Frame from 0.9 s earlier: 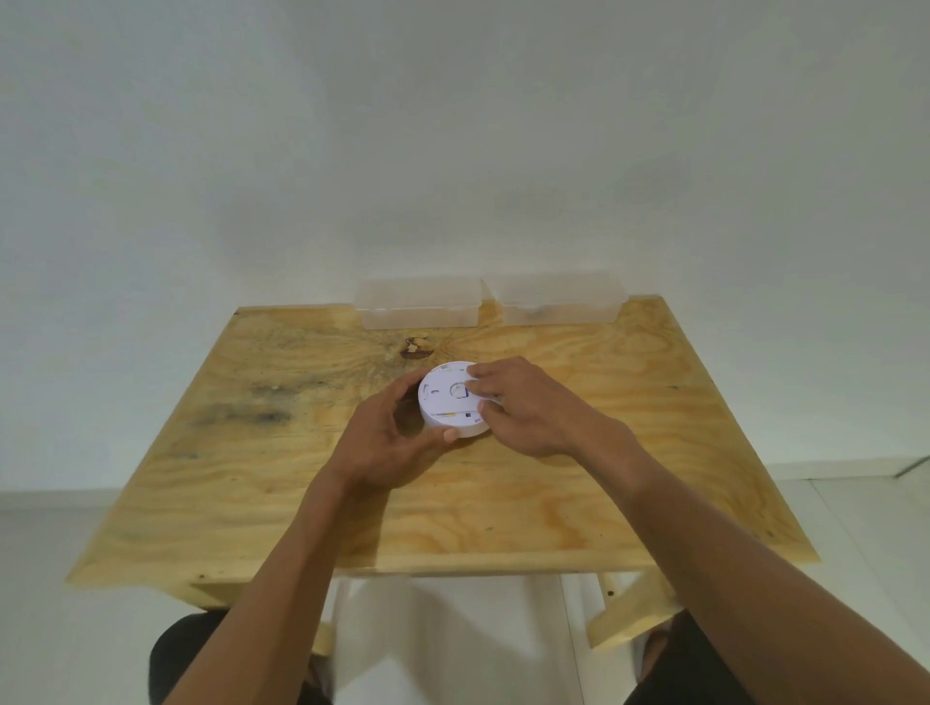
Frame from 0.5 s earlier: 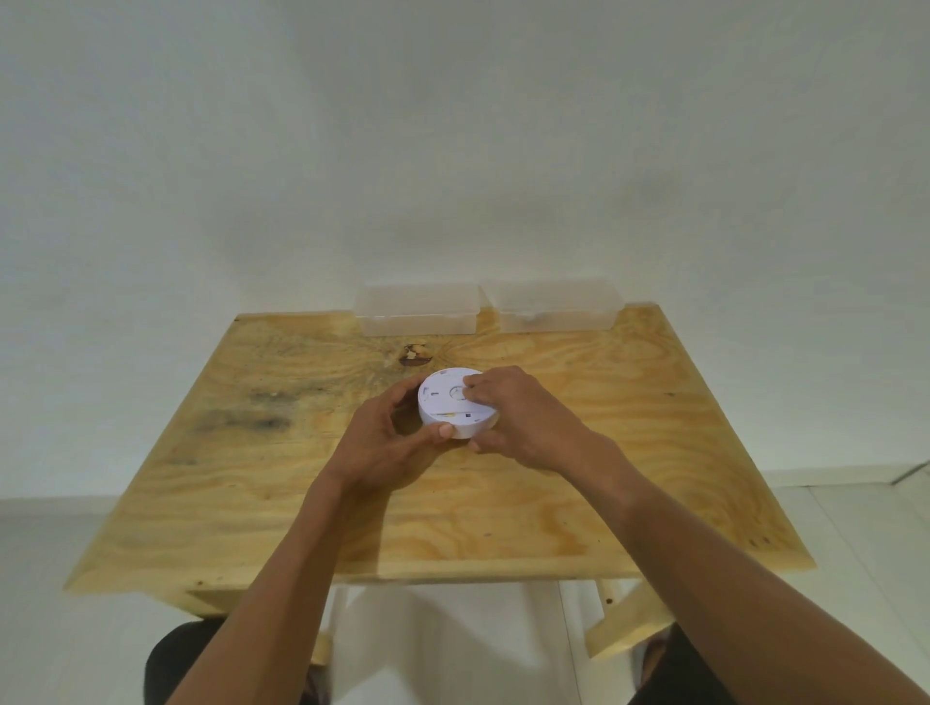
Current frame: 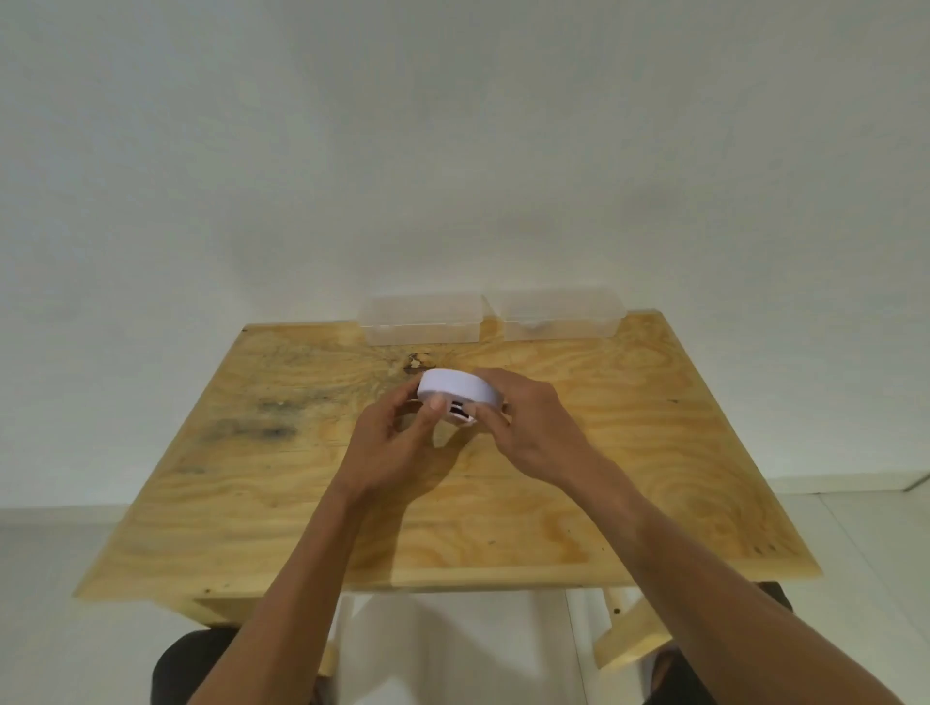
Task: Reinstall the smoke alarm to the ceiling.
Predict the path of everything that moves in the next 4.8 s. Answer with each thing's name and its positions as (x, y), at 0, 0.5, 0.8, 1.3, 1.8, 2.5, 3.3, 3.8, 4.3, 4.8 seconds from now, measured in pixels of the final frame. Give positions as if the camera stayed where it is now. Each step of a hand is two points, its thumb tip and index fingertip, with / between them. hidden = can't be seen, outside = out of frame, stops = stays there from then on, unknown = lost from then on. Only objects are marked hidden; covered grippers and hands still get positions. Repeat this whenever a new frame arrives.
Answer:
round white smoke alarm: (459, 392) (486, 379) (483, 386) (480, 384) (483, 380) (485, 376) (489, 377) stops
left hand: (449, 396)/(450, 384) (455, 396)/(460, 380) (452, 398)/(456, 385) (449, 394)/(453, 383) (453, 390)/(457, 378) (452, 383)/(458, 375) (457, 387)/(463, 378) (462, 388)/(470, 378) stops
right hand: (470, 400)/(470, 368) (517, 378)/(508, 366) (517, 384)/(506, 378) (514, 381)/(506, 378) (518, 378)/(510, 376) (516, 387)/(514, 367) (519, 388)/(518, 369) stops

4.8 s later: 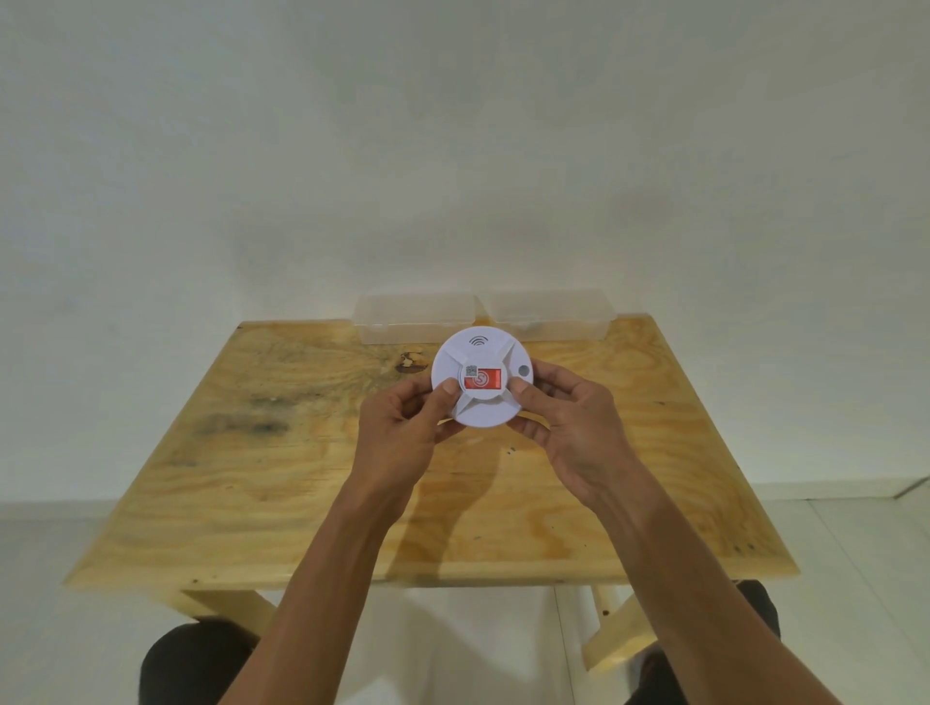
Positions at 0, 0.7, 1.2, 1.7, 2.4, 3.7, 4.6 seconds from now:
round white smoke alarm: (482, 376) (481, 372) (482, 368) (473, 246) outside outside outside
left hand: (450, 384)/(458, 374) (449, 382)/(458, 373) (449, 378)/(458, 371) (444, 247)/(440, 238) outside outside outside
right hand: (512, 385)/(512, 368) (512, 382)/(511, 364) (512, 378)/(512, 360) (503, 250)/(510, 224) outside outside outside

